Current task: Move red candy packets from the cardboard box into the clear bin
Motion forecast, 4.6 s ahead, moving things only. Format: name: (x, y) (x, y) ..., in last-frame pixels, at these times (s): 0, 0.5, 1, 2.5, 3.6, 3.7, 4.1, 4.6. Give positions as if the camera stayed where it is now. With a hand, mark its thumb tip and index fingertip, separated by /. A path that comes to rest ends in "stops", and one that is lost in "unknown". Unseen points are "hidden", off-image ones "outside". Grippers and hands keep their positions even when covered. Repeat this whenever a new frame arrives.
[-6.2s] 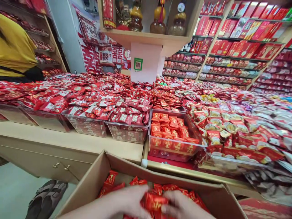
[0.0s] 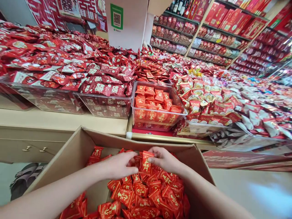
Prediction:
red candy packet with gold lettering: (146, 162) (128, 160) (124, 150) (117, 139) (117, 140) (116, 140) (114, 141) (116, 144)
left hand: (138, 169)/(140, 160) (123, 162)/(125, 161) (130, 161)/(126, 156) (131, 139)/(130, 131) (129, 135)/(129, 137) (128, 134)/(128, 136) (116, 125)/(124, 124) (116, 125)/(124, 123)
right hand: (148, 159)/(148, 158) (144, 163)/(141, 160) (136, 159)/(136, 158) (150, 151)/(142, 146) (162, 92)/(161, 96) (163, 92)/(162, 96) (139, 110)/(129, 97) (119, 141)/(118, 142)

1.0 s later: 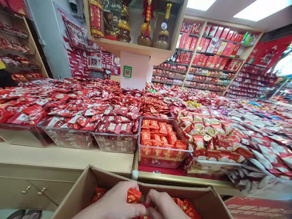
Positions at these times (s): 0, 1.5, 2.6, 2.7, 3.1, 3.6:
red candy packet with gold lettering: (134, 196) (128, 183) (128, 184) (127, 184) (124, 185) (127, 189)
left hand: (141, 213)/(135, 205) (142, 184)/(140, 172) (140, 178)/(140, 180) (138, 176)/(139, 178) (128, 165)/(134, 163) (128, 166)/(135, 162)
right hand: (146, 211)/(146, 208) (163, 201)/(154, 195) (168, 127)/(168, 130) (169, 126)/(169, 129) (150, 155)/(142, 144) (130, 186)/(128, 186)

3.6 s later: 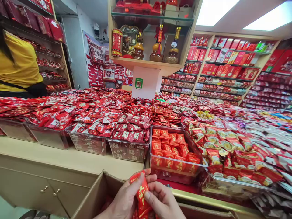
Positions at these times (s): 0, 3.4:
left hand: (143, 172)/(149, 169) outside/(173, 207)
right hand: (145, 191)/(142, 193) (171, 208)/outside

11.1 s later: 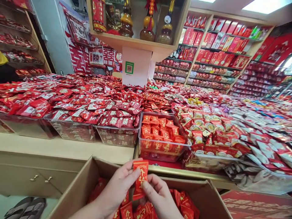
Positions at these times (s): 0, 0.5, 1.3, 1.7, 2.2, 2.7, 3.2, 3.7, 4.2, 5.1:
red candy packet with gold lettering: (140, 178) (140, 180) (156, 118) (158, 121) (149, 124) (147, 130) (151, 132) (154, 129) hidden hidden
left hand: (143, 169)/(144, 161) (140, 169)/(144, 164) (137, 147)/(145, 140) (146, 133)/(148, 137) (143, 134)/(146, 132) (145, 128)/(147, 125) (148, 132)/(148, 134) (147, 135)/(148, 139) (147, 134)/(149, 137) (149, 136)/(154, 136)

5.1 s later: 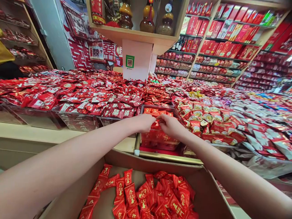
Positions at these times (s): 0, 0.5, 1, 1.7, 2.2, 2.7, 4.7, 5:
red candy packet with gold lettering: hidden hidden (126, 181) (139, 173) (146, 168) (158, 111) hidden hidden
left hand: (149, 125)/(153, 125) (121, 177)/(120, 184) (121, 172)/(129, 169) (143, 165)/(142, 155) (147, 174)/(155, 165) (147, 117)/(152, 118) (118, 145)/(121, 144) (119, 146)/(122, 145)
right hand: (162, 122)/(156, 119) (144, 181)/(141, 184) (127, 188)/(128, 181) (143, 174)/(139, 174) (144, 169)/(144, 169) (167, 112)/(165, 110) (135, 196)/(131, 183) (135, 205)/(132, 193)

